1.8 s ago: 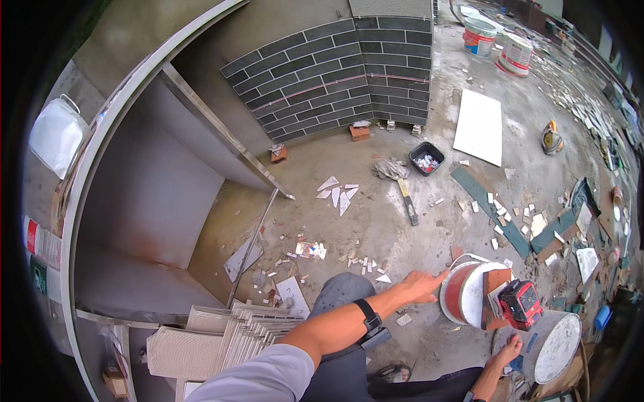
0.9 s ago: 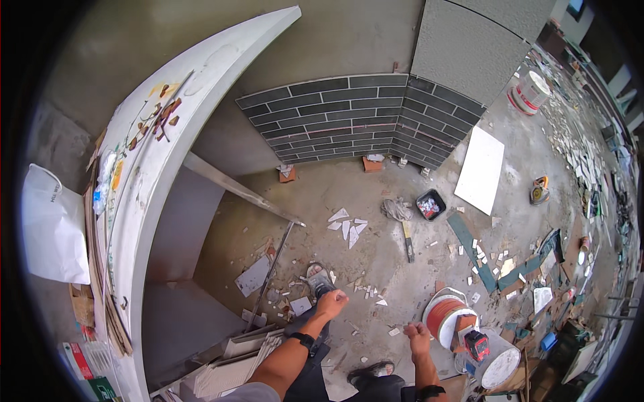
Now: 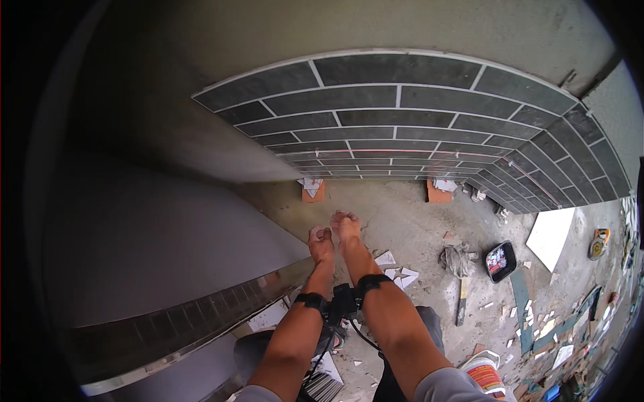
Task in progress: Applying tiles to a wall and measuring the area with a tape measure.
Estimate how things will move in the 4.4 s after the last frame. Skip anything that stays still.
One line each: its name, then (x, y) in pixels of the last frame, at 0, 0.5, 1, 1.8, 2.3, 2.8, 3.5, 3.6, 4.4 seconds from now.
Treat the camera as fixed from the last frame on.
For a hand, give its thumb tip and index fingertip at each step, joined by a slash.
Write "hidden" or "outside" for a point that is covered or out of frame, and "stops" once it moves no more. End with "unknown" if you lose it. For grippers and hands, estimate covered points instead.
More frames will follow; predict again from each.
left hand: (327, 228)/(321, 226) (333, 231)/(338, 226) (345, 219)/(337, 213) (335, 199)/(317, 194) (327, 193)/(311, 183) stops
right hand: (338, 215)/(335, 212) (304, 197)/(309, 192) (372, 257)/(367, 260) (348, 204)/(352, 206) (336, 178)/(332, 178) (325, 180)/(323, 176) (326, 185)/(328, 176) stops

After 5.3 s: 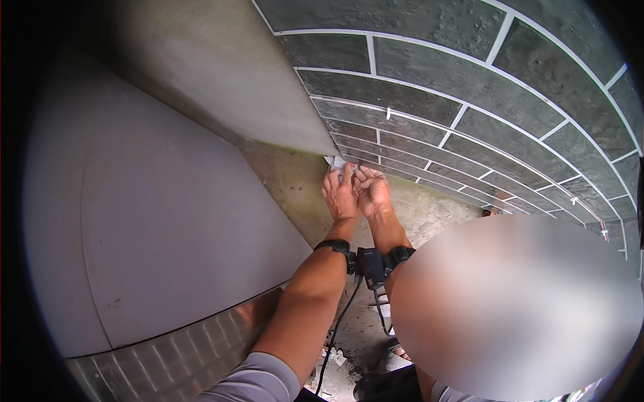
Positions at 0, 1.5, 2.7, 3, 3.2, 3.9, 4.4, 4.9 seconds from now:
white triangular tile shim: (341, 165) (339, 165) (349, 161) (346, 162) (342, 161) (345, 160) (365, 164) (342, 165)
left hand: (354, 181)/(347, 165) (353, 169)/(344, 166) (354, 165)/(345, 161) (355, 165)/(346, 161) (353, 164)/(345, 159) (355, 165)/(347, 161) (358, 167)/(351, 164) (352, 167)/(342, 162)
right hand: (361, 182)/(365, 167) (359, 184)/(362, 168) (250, 254)/(258, 257) (219, 376)/(221, 376) (224, 381)/(217, 377) (229, 382)/(225, 380) (265, 276)/(266, 275) (392, 180)/(388, 177)

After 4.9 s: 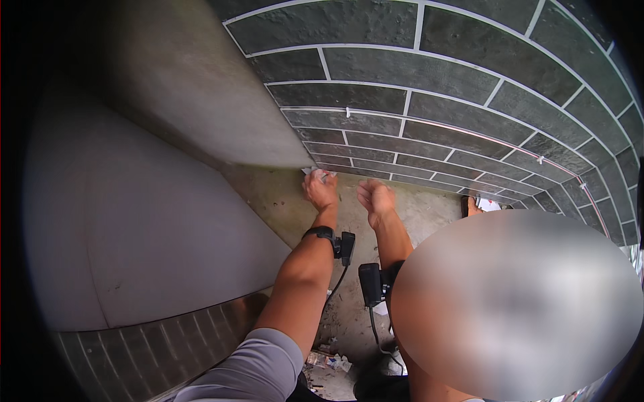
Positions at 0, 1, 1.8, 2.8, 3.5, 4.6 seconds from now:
left hand: (331, 176)/(322, 172) (331, 190)/(323, 177) (339, 192)/(324, 174) (341, 193)/(324, 173) (338, 187)/(325, 173) (342, 197)/(327, 170)
right hand: (369, 181)/(365, 179) (354, 171)/(350, 171) (349, 171)/(345, 171) (343, 178)/(344, 175) (345, 182)/(345, 174) (230, 318)/(248, 311)

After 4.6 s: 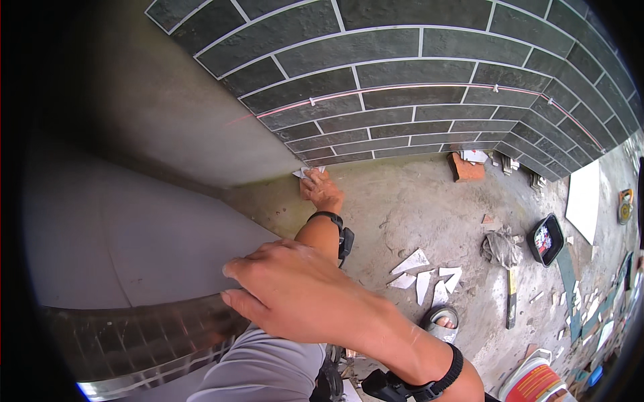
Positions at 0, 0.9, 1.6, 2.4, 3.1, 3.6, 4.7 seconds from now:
left hand: (333, 190)/(311, 169) (331, 185)/(316, 171) (331, 200)/(308, 173) (338, 199)/(315, 170) (337, 194)/(320, 172) (335, 197)/(318, 172) (385, 221)/(369, 197)
right hand: (238, 293)/(255, 287) (332, 184)/(329, 181) (342, 165)/(338, 165) (334, 168)/(333, 166) (332, 171)/(329, 166) (336, 179)/(333, 176) (379, 254)/(384, 256)

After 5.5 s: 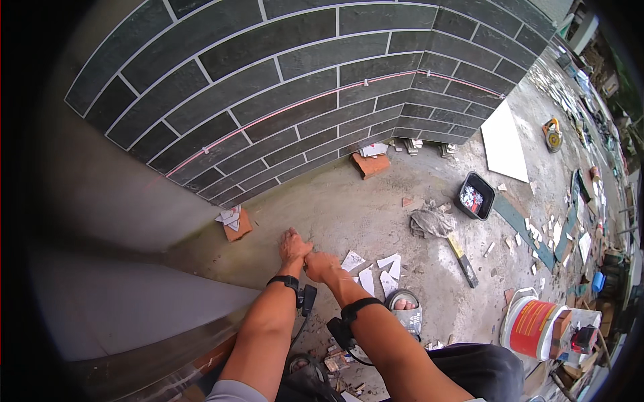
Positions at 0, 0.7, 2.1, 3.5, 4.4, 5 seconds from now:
right hand: (308, 268)/(310, 265) (305, 268)/(306, 265) (313, 265)/(315, 262) (268, 210)/(266, 210) (275, 198)/(277, 199) (287, 210)/(290, 209)

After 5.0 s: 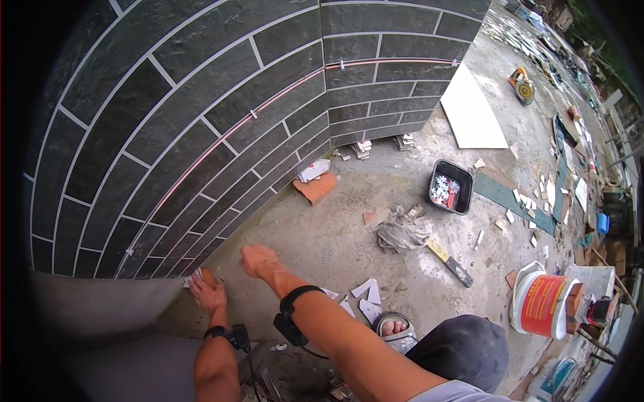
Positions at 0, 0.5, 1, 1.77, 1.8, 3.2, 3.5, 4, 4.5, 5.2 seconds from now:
white triangular tile shim: (193, 278) (196, 277) (201, 277) (199, 280) (199, 280) (207, 270) (210, 265) (196, 273) stops
left hand: (220, 287)/(192, 275) (223, 285)/(196, 274) (227, 290)/(199, 276) (226, 287)/(197, 276) (227, 286)/(198, 276) (230, 279)/(208, 267) (228, 282)/(203, 269) (225, 288)/(202, 271) (228, 287)/(206, 269) (223, 289)/(199, 272)
right hand: (244, 262)/(248, 258) (217, 258)/(225, 252) (215, 256)/(213, 258) (206, 268)/(204, 265) (206, 268)/(204, 264) (206, 279)/(209, 272) (172, 358)/(176, 348) outside outside (232, 279)/(232, 281)

